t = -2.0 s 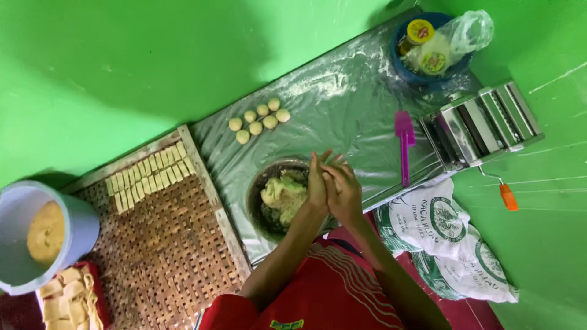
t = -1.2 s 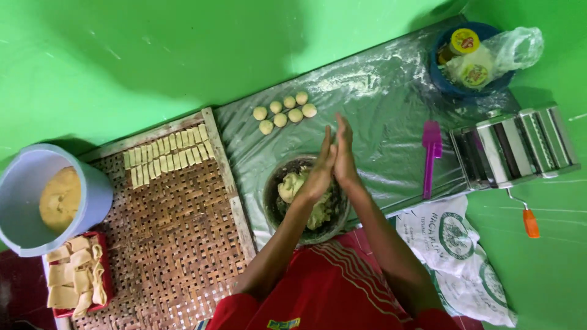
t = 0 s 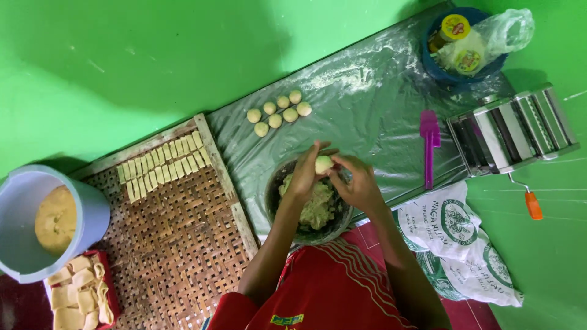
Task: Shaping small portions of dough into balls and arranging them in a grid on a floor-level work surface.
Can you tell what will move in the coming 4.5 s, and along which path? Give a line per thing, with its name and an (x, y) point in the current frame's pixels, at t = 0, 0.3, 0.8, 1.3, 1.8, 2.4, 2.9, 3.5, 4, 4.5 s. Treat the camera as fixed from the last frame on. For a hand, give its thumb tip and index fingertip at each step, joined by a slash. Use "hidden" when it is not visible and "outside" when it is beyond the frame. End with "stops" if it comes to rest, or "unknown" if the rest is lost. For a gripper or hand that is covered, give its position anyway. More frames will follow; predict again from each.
pale dough ball: (323, 165) (315, 167) (319, 175) (308, 170) (311, 173) (315, 169) (321, 165) (327, 164) (336, 176) (338, 175)
left hand: (317, 139)/(330, 142) (325, 163)/(320, 168) (321, 164)/(325, 169) (308, 164)/(318, 157) (309, 151)/(310, 167) (315, 158)/(320, 147) (312, 156)/(330, 139) (329, 162)/(333, 162) (345, 175)/(337, 159) (342, 181)/(339, 177)
right hand: (326, 172)/(331, 160) (322, 164)/(321, 168) (330, 172)/(329, 169) (334, 188)/(331, 182) (336, 203)/(330, 198) (334, 168)/(334, 160) (321, 175)/(327, 160) (334, 170)/(334, 156) (320, 181)/(325, 149) (321, 179)/(328, 167)

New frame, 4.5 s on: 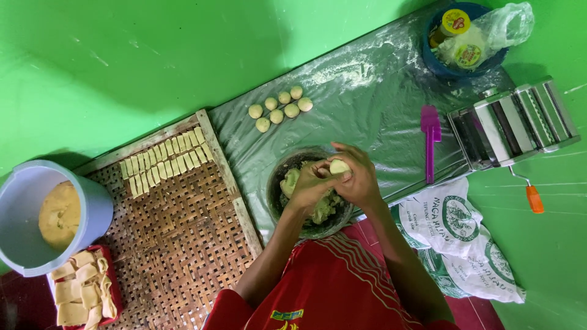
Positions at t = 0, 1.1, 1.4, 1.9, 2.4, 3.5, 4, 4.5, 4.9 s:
pale dough ball: (339, 169) (347, 172) (348, 172) (346, 172) (270, 138) stops
left hand: (344, 175)/(341, 171) (350, 176)/(346, 174) (350, 168)/(349, 171) (341, 166)/(340, 170) (270, 133)/(268, 137) (322, 196)/(315, 164) (320, 190)/(309, 158) (322, 192)/(302, 164) (310, 184)/(305, 174)
right hand: (322, 173)/(329, 160) (326, 174)/(332, 161) (324, 174)/(333, 164) (322, 173)/(330, 152) (322, 192)/(322, 173) (320, 184)/(316, 175) (322, 184)/(319, 180) (320, 182)/(319, 166) (312, 184)/(315, 178)

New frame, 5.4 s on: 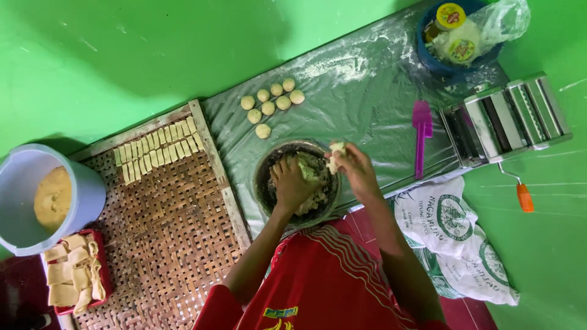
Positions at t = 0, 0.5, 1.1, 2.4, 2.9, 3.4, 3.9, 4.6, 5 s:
pale dough ball: (336, 154) (307, 171) (305, 169) (334, 162) (305, 173) (306, 175) (324, 168) (323, 173) (313, 162)
left hand: (323, 180)/(296, 158) (313, 183)/(298, 154) (300, 175)/(304, 160) (312, 173)/(311, 155) (303, 186)/(302, 158) (300, 181)/(302, 161) (306, 186)/(303, 158) (314, 139)/(324, 137) (355, 151)/(358, 157)
right hand: (334, 151)/(332, 144) (309, 173)/(311, 159) (305, 175)/(307, 166) (332, 144)/(326, 152) (301, 178)/(310, 171) (310, 173)/(311, 174) (324, 150)/(320, 164) (322, 153)/(317, 134) (376, 138)/(368, 131)

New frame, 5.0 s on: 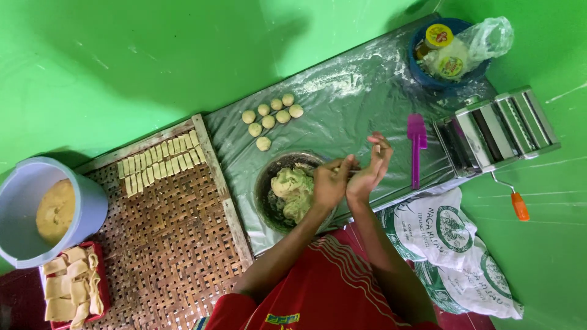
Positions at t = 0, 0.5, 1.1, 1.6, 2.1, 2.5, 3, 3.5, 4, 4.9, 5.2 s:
pale dough ball: (315, 168) (302, 154) (302, 157) (295, 156) (315, 163) (320, 165) (307, 161) (310, 155) (303, 161) (330, 168) (346, 179)
left hand: (355, 157)/(358, 163) (295, 133)/(305, 146) (287, 128)/(308, 156) (308, 144)/(309, 147) (309, 152)/(317, 148) (317, 153)/(322, 161) (304, 143)/(311, 145) (322, 157)/(318, 141) (297, 136)/(306, 161) (345, 158)/(342, 144) (343, 153)/(339, 124)
right hand: (375, 143)/(367, 137) (302, 188)/(304, 182) (305, 187)/(307, 180) (320, 175)/(316, 177) (334, 152)/(326, 141) (323, 156)/(324, 132) (321, 166)/(325, 140) (338, 166)/(336, 143) (339, 164)/(339, 144) (353, 156)/(345, 142) (356, 144)/(350, 128)

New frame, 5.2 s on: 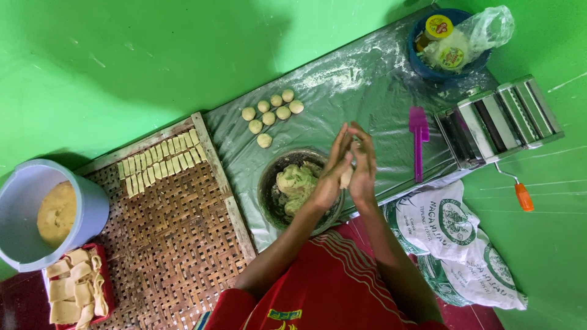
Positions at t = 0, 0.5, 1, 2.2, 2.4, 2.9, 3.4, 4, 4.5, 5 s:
pale dough ball: (346, 176) hidden hidden (343, 162) (347, 170) hidden hidden hidden hidden (283, 124)
left hand: (343, 149)/(337, 120) (354, 155)/(360, 123) (327, 132)/(320, 106) (341, 144)/(348, 133) (342, 152)/(352, 142) (336, 146)/(351, 141) (323, 137)/(338, 146) (288, 113)/(284, 126) (288, 119)/(284, 112) (291, 127)/(280, 125)
right hand: (356, 140)/(349, 125) (331, 170)/(338, 140) (339, 162)/(332, 145) (352, 151)/(348, 137) (364, 151)/(362, 127) (337, 168)/(337, 136) (325, 160)/(329, 131) (314, 189)/(312, 181) stops

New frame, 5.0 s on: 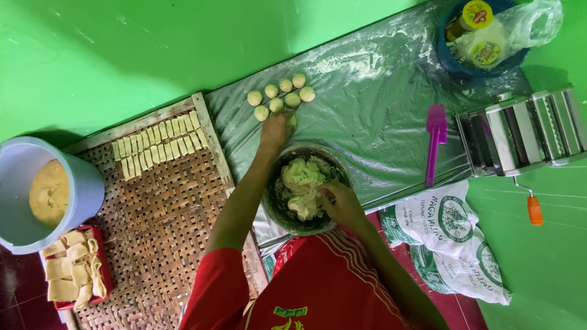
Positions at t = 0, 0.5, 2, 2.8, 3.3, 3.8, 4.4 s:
pale dough ball: (291, 122) (290, 125) (287, 135) stops
small lump of dough: hidden hidden (310, 181) (327, 184) (317, 184) (285, 173) (301, 173)
left hand: (299, 125)/(287, 122) (297, 128)/(287, 128) (316, 191)/(301, 175) (323, 196)/(301, 171) (317, 166)/(318, 166) (276, 150)/(284, 178) (298, 155)/(304, 177)
right hand: (322, 197)/(318, 190) (307, 208)/(310, 170) (312, 188)/(310, 173) (328, 182)/(326, 170) (309, 190)/(311, 168) (310, 200)/(313, 179) (313, 193)/(316, 187)

